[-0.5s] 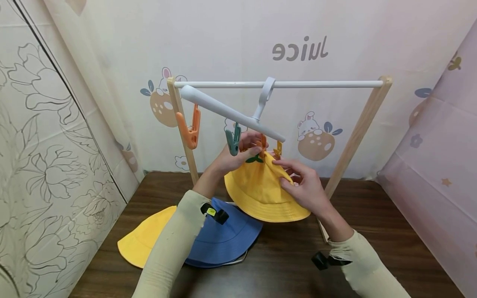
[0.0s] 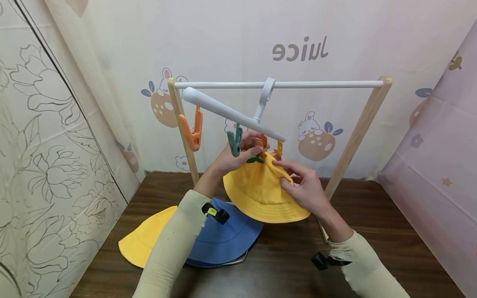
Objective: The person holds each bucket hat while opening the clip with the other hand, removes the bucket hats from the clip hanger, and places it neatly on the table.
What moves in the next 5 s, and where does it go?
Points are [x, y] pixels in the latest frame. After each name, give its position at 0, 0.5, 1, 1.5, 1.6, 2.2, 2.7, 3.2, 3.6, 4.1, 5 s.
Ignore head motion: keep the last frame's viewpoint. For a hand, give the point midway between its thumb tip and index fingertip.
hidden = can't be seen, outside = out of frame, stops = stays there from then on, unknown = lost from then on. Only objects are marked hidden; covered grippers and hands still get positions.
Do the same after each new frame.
yellow bucket hat with green sprout: [263, 191] [264, 192] [265, 193] [265, 194] [265, 194] [264, 196] [264, 197] [264, 197] [264, 197] [262, 197] [266, 201]
right hand: [285, 171] [285, 172] [287, 173] [287, 174] [287, 174] [287, 178] [285, 180] [285, 180] [285, 181] [284, 181] [290, 185]

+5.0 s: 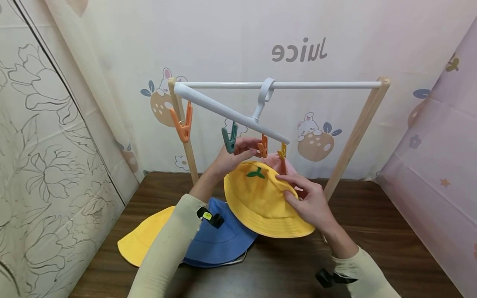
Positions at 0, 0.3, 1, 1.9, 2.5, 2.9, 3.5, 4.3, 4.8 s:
yellow bucket hat with green sprout: [264, 201] [267, 206] [269, 228] [269, 240] [274, 243] [275, 243] [276, 238] stops
left hand: [265, 147] [261, 150] [250, 157] [246, 160] [245, 161] [246, 162] [245, 163] [245, 166] [244, 167]
right hand: [288, 185] [292, 190] [297, 214] [301, 224] [300, 221] [299, 220] [300, 217] [302, 222] [301, 223]

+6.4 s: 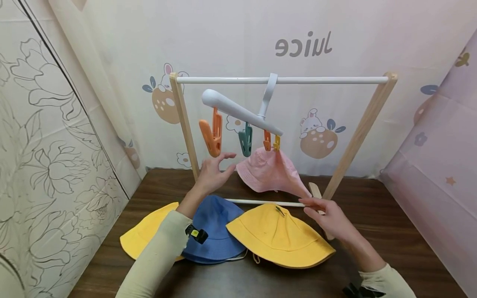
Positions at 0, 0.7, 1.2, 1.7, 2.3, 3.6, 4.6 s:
left hand: [243, 161] [244, 155] [250, 154] [257, 156] [260, 151] [269, 140] [279, 141]
right hand: [309, 207] [312, 188] [308, 176] [305, 165] [303, 161] [296, 160] [293, 163]

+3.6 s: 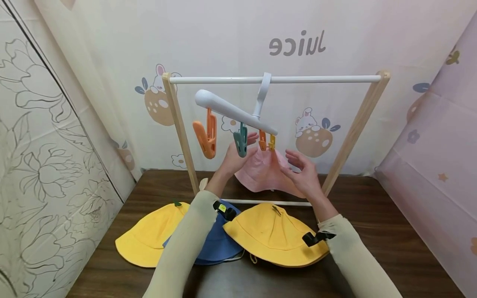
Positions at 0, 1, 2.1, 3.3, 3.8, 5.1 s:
left hand: [264, 139] [274, 141] [280, 147] [277, 149] stops
right hand: [292, 159] [288, 162] [286, 168] stops

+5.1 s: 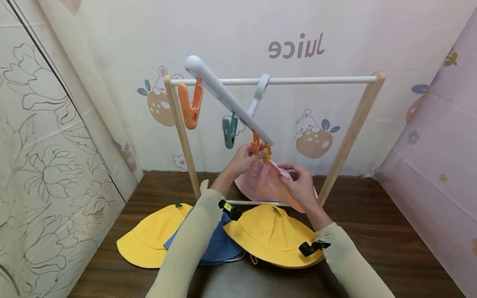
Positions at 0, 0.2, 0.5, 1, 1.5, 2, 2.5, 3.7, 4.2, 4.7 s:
white clip hanger with colored clips: [247, 118] [246, 118] [246, 118] [246, 117] [249, 116] [250, 116] [252, 117] [252, 127] [259, 122] [259, 122]
left hand: [275, 150] [274, 150] [274, 150] [273, 149] [271, 148] [268, 147] [269, 147] [279, 140] [280, 138] [276, 133]

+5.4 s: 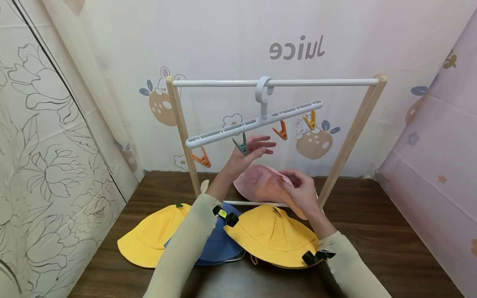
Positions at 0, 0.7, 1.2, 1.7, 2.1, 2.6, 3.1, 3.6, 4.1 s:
pink bucket hat: [268, 186] [277, 188] [283, 200] [293, 204] [307, 205] [325, 209] [333, 216] [335, 228] [335, 236]
left hand: [275, 144] [263, 161] [253, 167] [248, 172] [239, 176] [224, 179] [209, 182] [203, 181] [198, 180]
right hand: [287, 178] [301, 180] [309, 183] [325, 188] [342, 189] [365, 193] [374, 201] [374, 210] [364, 213]

